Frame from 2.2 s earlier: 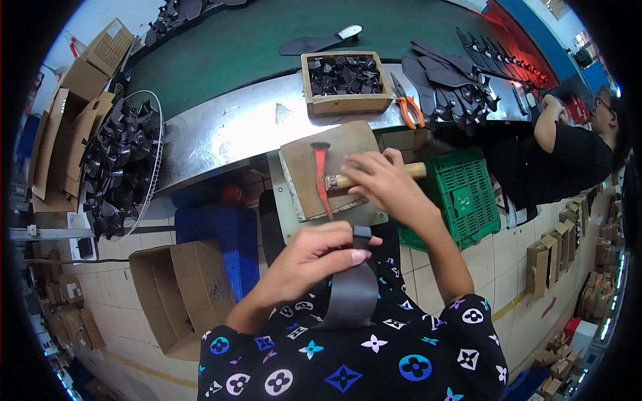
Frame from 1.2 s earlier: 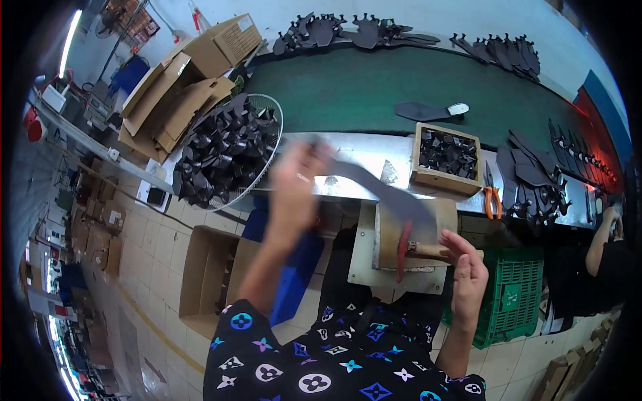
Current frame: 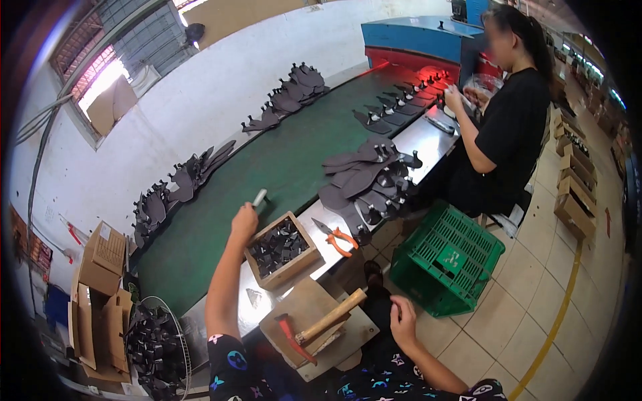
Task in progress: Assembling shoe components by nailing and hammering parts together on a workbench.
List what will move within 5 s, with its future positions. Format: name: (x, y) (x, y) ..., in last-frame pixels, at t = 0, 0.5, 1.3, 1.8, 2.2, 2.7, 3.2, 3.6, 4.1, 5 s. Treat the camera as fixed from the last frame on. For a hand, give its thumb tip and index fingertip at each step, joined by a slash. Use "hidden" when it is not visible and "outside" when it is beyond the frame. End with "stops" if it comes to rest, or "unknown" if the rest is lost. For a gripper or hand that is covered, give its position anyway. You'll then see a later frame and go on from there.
red-headed hammer with wooden handle: (317, 328) (323, 326) (414, 324) (443, 285) (363, 261) (330, 302) (320, 288) (285, 283) (288, 300) (324, 316)
black heeled shoe sole: (252, 210) (255, 338) (323, 344) (323, 344) (323, 344) (323, 344) (323, 344) (332, 333) stops
small black heel tip: hidden hidden hidden (270, 234) (279, 305) (290, 344) (301, 330) (293, 302) stops
left hand: (255, 214)/(248, 207) (224, 314)/(222, 300) (283, 235)/(277, 222) (271, 233)/(272, 229) (269, 310)/(281, 302) (291, 349)/(279, 348) (295, 335)/(284, 325) (304, 309)/(294, 301) (303, 305)/(294, 304) (309, 311)/(273, 284)
right hand: (394, 306)/(393, 300) (337, 323)/(353, 309) (386, 340)/(389, 345) (412, 307)/(408, 283) (324, 315)/(315, 292) (298, 351)/(296, 336) (311, 333)/(309, 323) (294, 305)/(295, 297) (303, 306)/(295, 298) (338, 337)/(329, 317)

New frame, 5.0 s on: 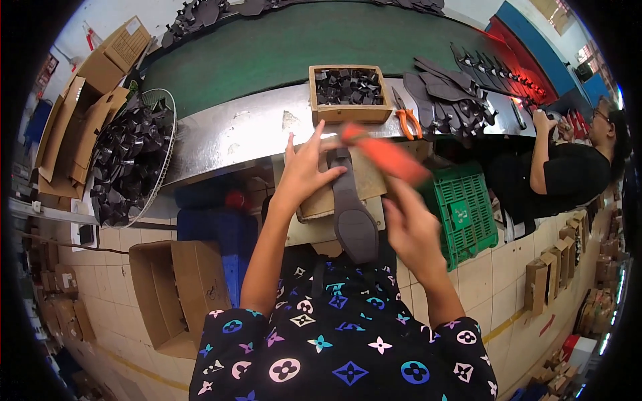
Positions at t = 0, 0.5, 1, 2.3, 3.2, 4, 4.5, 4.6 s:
red-headed hammer with wooden handle: (388, 172) (393, 164) (339, 180) (339, 180) (339, 180) (339, 180) (358, 188) (377, 191)
black heeled shoe sole: (350, 209) (352, 201) (349, 284) (352, 264) hidden hidden hidden hidden
black heeled shoe sole: hidden hidden hidden hidden (463, 96) (406, 138) (318, 203) (335, 197)
small black heel tip: (340, 154) (340, 154) (343, 229) hidden hidden hidden hidden hidden
left hand: (344, 168)/(323, 120) (339, 167)/(337, 147) (344, 245)/(347, 255) (325, 228)/(324, 230) (116, 117)/(110, 124) (257, 83)/(248, 24) (298, 163)/(295, 152) (320, 165)/(300, 143)
right hand: (394, 202)/(399, 175) (399, 194)/(401, 167) (348, 207)/(337, 190) (320, 216)/(303, 211) (489, 103)/(492, 105) (421, 31)/(414, 14) (363, 208)/(381, 189) (383, 210)/(397, 212)

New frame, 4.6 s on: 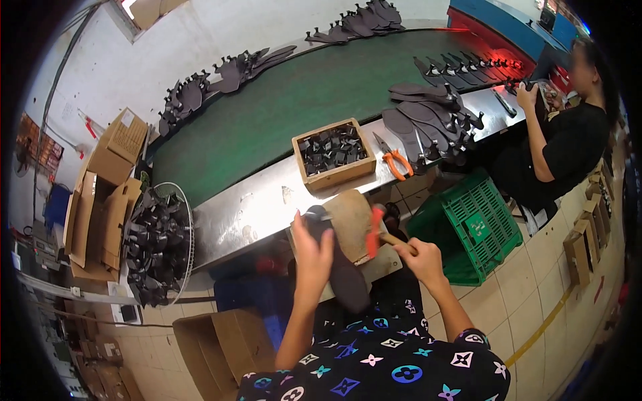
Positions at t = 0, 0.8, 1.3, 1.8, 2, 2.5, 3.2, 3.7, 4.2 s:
red-headed hammer with wooden handle: (386, 238) (465, 242) (419, 221) (371, 179) (344, 182) (340, 204) (349, 230) (358, 224) (382, 210)
black heeled shoe sole: (339, 263) (346, 272) (346, 272) (343, 262) (348, 261) (353, 262) (355, 264) (354, 263) (360, 275)
small black heel tip: hidden (326, 149) (362, 242) (346, 216) (333, 213) (330, 217) hidden hidden (347, 239)
left hand: (324, 232)/(303, 216) (328, 156)/(324, 148) (353, 252)/(351, 235) (336, 220)/(322, 197) (338, 222)/(333, 209) (335, 225)/(330, 213) (337, 227)/(336, 215) (340, 235)/(306, 194) (345, 251)/(341, 242)
right hand: (396, 254)/(411, 250) (442, 254)/(444, 238) (373, 254)/(367, 233) (354, 225)/(354, 218) (341, 213)/(341, 206) (337, 220)/(336, 210) (366, 252)/(365, 230) (372, 251)/(372, 230) (383, 242)/(379, 223)

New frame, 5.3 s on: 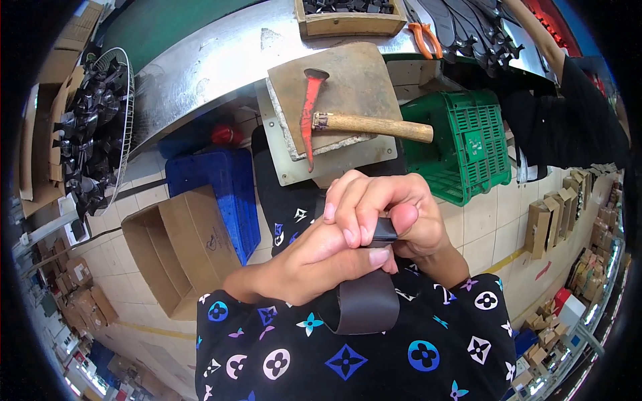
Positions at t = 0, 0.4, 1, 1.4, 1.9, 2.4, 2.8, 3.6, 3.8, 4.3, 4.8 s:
black heeled shoe sole: (367, 293) (388, 281) (388, 283) (393, 275) (361, 262) (361, 267) (374, 275) hidden hidden hidden hidden
small black heel tip: (383, 230) hidden hidden hidden (370, 189) (368, 197) hidden hidden hidden hidden hidden
left hand: (379, 255)/(387, 256) (392, 236)/(407, 216) (401, 241)/(408, 237) (396, 240)/(397, 235) (368, 211)/(385, 230) (369, 216)/(384, 233) (378, 234)/(398, 210) (94, 114)/(88, 114) (229, 202)/(229, 199) (280, 203)/(277, 201) (241, 149)/(232, 145)
right hand: (421, 220)/(359, 239) (386, 232)/(368, 232) (410, 236)/(378, 223) (393, 226)/(368, 211) (411, 184)/(343, 196) (408, 202)/(342, 195) (367, 223)/(352, 212) (428, 187)/(424, 186) (388, 221)/(383, 224) (391, 247)/(390, 252) (522, 53)/(523, 55)

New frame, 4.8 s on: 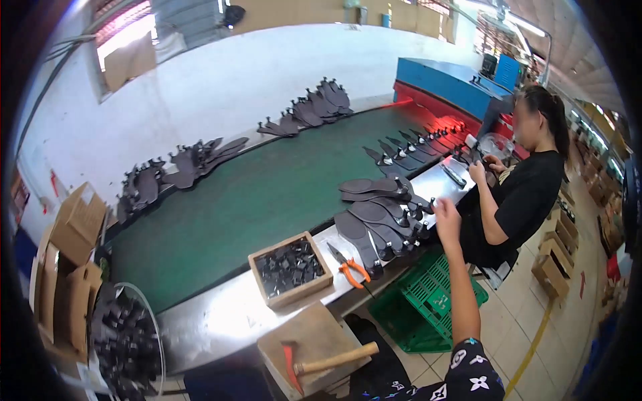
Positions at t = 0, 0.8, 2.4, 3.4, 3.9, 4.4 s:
red-headed hammer with wooden handle: (320, 365) (320, 365) (434, 331) (373, 341) (334, 320) (373, 326)
black heeled shoe sole: hidden (350, 203) (316, 371) stops
small black heel tip: hidden hidden hidden (332, 356) (299, 342) (316, 353)
left hand: (253, 371)/(245, 367) outside/(252, 394) (268, 275)/(271, 274) (325, 361)/(327, 356) (305, 341)/(295, 331) (310, 353)/(306, 347)
right hand: (436, 206)/(439, 204) (335, 221)/(324, 208) (412, 341)/(410, 343) (341, 363)/(337, 351) (320, 338)/(316, 336) (352, 337)/(341, 317)

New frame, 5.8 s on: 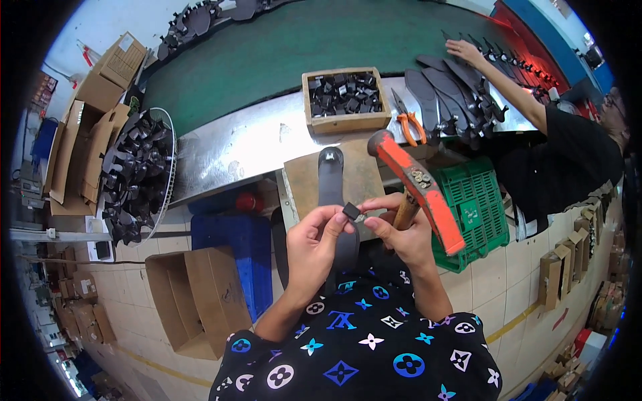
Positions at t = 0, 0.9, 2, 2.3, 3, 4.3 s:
red-headed hammer with wooden handle: (412, 198) (389, 172) (352, 153) (362, 179) (434, 191) (348, 197)
black heeled shoe sole: (334, 204) (334, 204) (348, 215) (348, 214) (347, 213) (366, 299)
small black heel tip: (352, 212) (353, 185) (332, 162) (335, 161) (334, 161) (378, 255)
left hand: (343, 215)/(348, 211) (340, 189)/(335, 178) (335, 169)/(333, 156) (335, 170)/(336, 157) (345, 186)/(312, 134) (375, 265)/(384, 283)
right hand: (367, 221)/(369, 203) (359, 193)/(359, 177) (350, 170)/(349, 156) (367, 193)/(369, 175) (383, 202)/(382, 183) (398, 240)/(362, 257)

